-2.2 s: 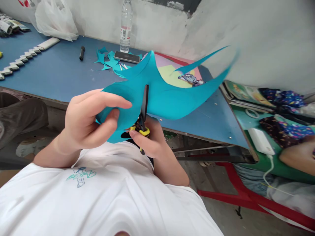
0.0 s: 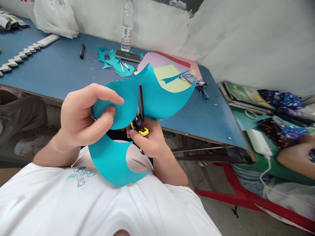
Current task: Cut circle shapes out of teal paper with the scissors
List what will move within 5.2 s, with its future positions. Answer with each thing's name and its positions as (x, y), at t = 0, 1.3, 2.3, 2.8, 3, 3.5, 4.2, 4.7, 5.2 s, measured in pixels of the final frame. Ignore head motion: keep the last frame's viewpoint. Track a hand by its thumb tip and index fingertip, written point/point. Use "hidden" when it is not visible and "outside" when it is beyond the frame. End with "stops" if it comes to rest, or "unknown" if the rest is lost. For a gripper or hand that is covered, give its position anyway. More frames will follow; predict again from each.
teal paper sheet: (149, 98) (150, 99) (147, 100) (145, 100) (147, 100) (151, 103) (154, 106) stops
teal paper circle: (117, 107) (115, 105) (110, 102) (108, 101) (110, 96) (115, 99) (118, 103) (120, 107) (121, 107)
left hand: (135, 106)/(133, 91) (117, 116)/(126, 101) (105, 98)/(116, 101) (108, 111)/(112, 98) (104, 104)/(115, 87) (117, 96)/(128, 88) (138, 105)/(139, 80) (125, 111)/(130, 101) (127, 109)/(131, 102)

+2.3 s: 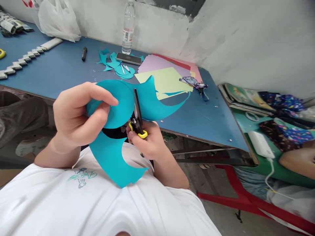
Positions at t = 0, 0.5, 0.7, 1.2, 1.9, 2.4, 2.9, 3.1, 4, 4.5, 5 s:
teal paper sheet: (148, 102) (146, 102) (148, 103) (152, 105) (155, 108) (155, 111) (155, 110) (155, 112) (154, 108) stops
teal paper circle: (112, 105) (110, 104) (112, 99) (117, 102) (120, 106) (121, 109) (122, 109) (122, 109) (122, 112) stops
left hand: (107, 100)/(118, 104) (110, 113)/(114, 101) (106, 106)/(117, 91) (119, 99)/(129, 91) (139, 108)/(140, 83) (126, 113)/(132, 104) (128, 112)/(132, 105) (128, 115)/(132, 108) (127, 114)/(133, 114) (125, 115)/(132, 115) (126, 114)/(128, 112)
right hand: (126, 134)/(129, 136) (124, 133)/(129, 137) (124, 133)/(128, 135) (126, 134)/(128, 133) (124, 133)/(128, 133) (123, 132)/(126, 132) (124, 131)/(128, 130) (125, 131)/(128, 129) (125, 131)/(129, 133) stops

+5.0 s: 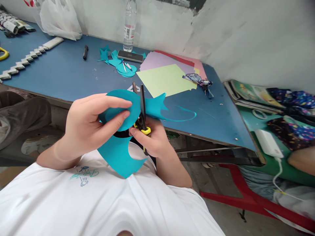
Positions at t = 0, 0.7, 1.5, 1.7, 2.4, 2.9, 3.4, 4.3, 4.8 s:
teal paper sheet: (154, 107) (121, 158) (100, 175) (99, 176) (74, 171) (150, 111) (128, 162) (127, 157) (119, 159)
teal paper circle: (121, 110) (117, 109) (116, 107) (116, 106) (115, 105) (115, 104) (114, 103) (112, 101) (113, 98)
left hand: (127, 112)/(129, 109) (120, 109)/(127, 108) (125, 108)/(125, 96) (112, 109)/(119, 101) (113, 108)/(117, 99) (114, 105)/(115, 98) (109, 102)/(118, 97) (159, 99)/(148, 77) (116, 99)/(119, 90)
right hand: (127, 129)/(131, 131) (127, 130)/(130, 131) (127, 131)/(130, 130) (127, 131)/(130, 131) (126, 131)/(130, 132) (127, 130)/(130, 131) (126, 129)/(137, 135) stops

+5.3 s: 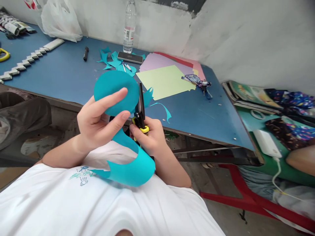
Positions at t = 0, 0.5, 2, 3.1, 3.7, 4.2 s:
teal paper sheet: (135, 161) (129, 160) (128, 162) (125, 161) (126, 160) (130, 154)
teal paper circle: (116, 92) (112, 95) (115, 103) (117, 106) stops
left hand: (126, 116)/(124, 92) (127, 105)/(125, 103) (131, 112)/(126, 108) (127, 116)/(127, 110) stops

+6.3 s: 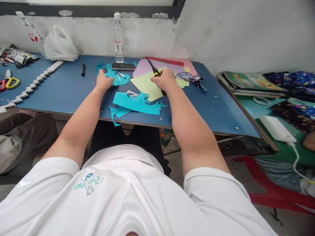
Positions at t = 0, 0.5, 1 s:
black and yellow scissors: (156, 71) (153, 79) (146, 81)
left hand: (123, 70)/(113, 75) (124, 67)/(108, 75) (115, 84)/(110, 75)
right hand: (152, 79)/(156, 78) (149, 89)/(157, 82) (143, 88)/(149, 81)

